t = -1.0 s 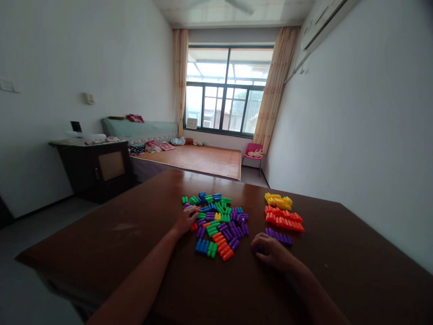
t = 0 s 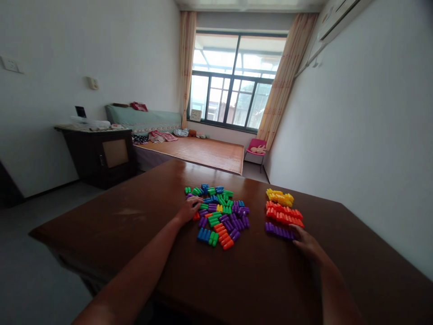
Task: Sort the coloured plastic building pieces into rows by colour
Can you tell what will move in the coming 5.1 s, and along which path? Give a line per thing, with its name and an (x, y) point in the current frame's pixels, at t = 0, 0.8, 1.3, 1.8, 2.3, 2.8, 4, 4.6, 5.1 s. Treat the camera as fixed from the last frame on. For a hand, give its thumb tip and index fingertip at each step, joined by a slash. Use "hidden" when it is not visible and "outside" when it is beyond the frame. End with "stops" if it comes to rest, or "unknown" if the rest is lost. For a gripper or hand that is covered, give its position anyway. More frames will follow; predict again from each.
purple building piece: hidden hidden hidden (240, 235) (244, 238) (247, 237) (265, 249) (308, 242) (302, 244)
right hand: (295, 242)/(287, 226) (244, 241)/(237, 233) (258, 225)/(255, 226) (250, 239)/(248, 229) (246, 239)/(250, 230) (246, 241)/(247, 232) (257, 248)/(263, 241) (300, 242)/(306, 232) (277, 230)/(274, 221)

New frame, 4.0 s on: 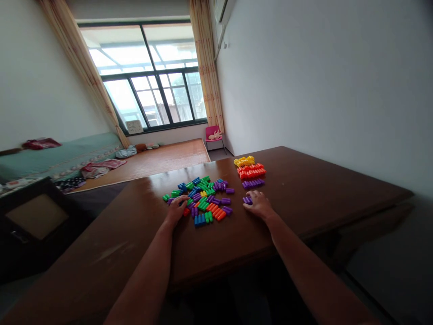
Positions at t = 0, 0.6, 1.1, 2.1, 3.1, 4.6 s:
purple building piece: (248, 200) (270, 179) (267, 182) stops
purple building piece: (226, 201) (226, 201) (226, 201) (260, 176) (257, 178) (256, 181)
right hand: (243, 204)/(244, 196) (267, 182)/(268, 174) (249, 183)/(245, 178) (253, 180)/(255, 172) (253, 180)/(254, 172) (222, 189)/(221, 188)

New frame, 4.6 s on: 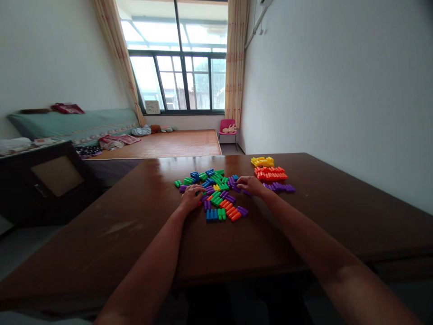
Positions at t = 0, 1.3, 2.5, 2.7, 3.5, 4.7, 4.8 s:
purple building piece: (235, 183) (286, 184) (289, 187) stops
purple building piece: (249, 190) (249, 190) (249, 190) (247, 190) (240, 191) (252, 197) (253, 198)
right hand: (238, 186)/(237, 185) (289, 185)/(288, 184) (257, 183)/(253, 180) (239, 189)/(232, 184) (239, 193)/(240, 187) (249, 196)/(255, 195) (251, 192)/(256, 193)

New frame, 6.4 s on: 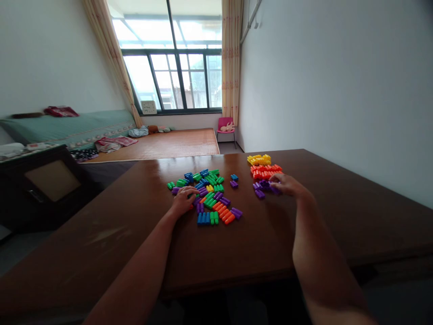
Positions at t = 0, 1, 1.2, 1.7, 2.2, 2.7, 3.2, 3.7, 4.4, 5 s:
purple building piece: (273, 187) (266, 194) stops
purple building piece: (233, 184) (232, 187) (232, 187) (278, 194) (272, 195) stops
purple building piece: (237, 213) (237, 213) (237, 213) (237, 213) (237, 213) (239, 210) (279, 194) stops
purple building piece: (225, 201) (225, 201) (225, 201) (225, 201) (225, 201) (225, 201) (225, 201) (224, 201) (286, 193) (285, 195)
right hand: (269, 184)/(267, 183) (234, 188)/(230, 184) (233, 192)/(231, 193) (280, 196)/(279, 195) (272, 193)/(271, 192) (244, 215)/(242, 209) (281, 197)/(284, 193) (226, 203)/(226, 200) (288, 194)/(292, 195) (223, 199)/(215, 196)

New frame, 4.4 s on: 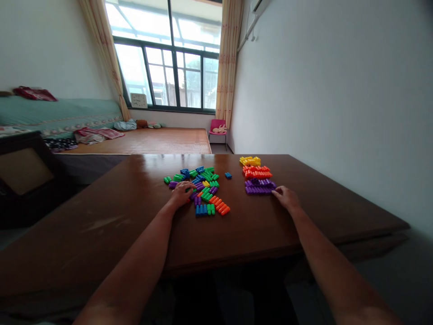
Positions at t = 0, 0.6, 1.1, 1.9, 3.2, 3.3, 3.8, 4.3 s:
purple building piece: (214, 190) (214, 191) (253, 186) hidden hidden hidden hidden hidden
purple building piece: hidden hidden hidden hidden (193, 199) (193, 199) (201, 192) (266, 186)
right hand: (275, 191)/(278, 192) (218, 193)/(211, 191) (247, 188)/(251, 187) (206, 202)/(197, 202) (208, 198)/(203, 195) (197, 202)/(194, 197) (204, 200)/(200, 193) (268, 192)/(262, 186)

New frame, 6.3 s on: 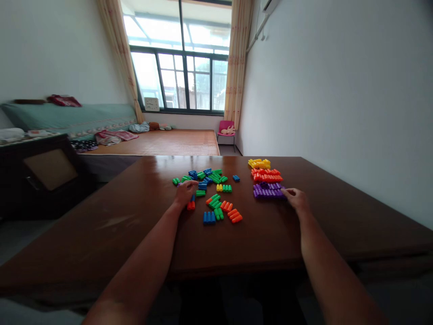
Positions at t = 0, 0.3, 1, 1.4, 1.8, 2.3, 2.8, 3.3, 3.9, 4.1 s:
purple building piece: (181, 187) (181, 187) (194, 189) (207, 192) (249, 184) (289, 194) (292, 197) stops
right hand: (283, 190)/(287, 193) (285, 188)/(284, 186) (257, 197)/(255, 194) (217, 195)/(216, 188) (253, 183)/(255, 183) (293, 190)/(294, 195) (302, 192)/(296, 192) stops

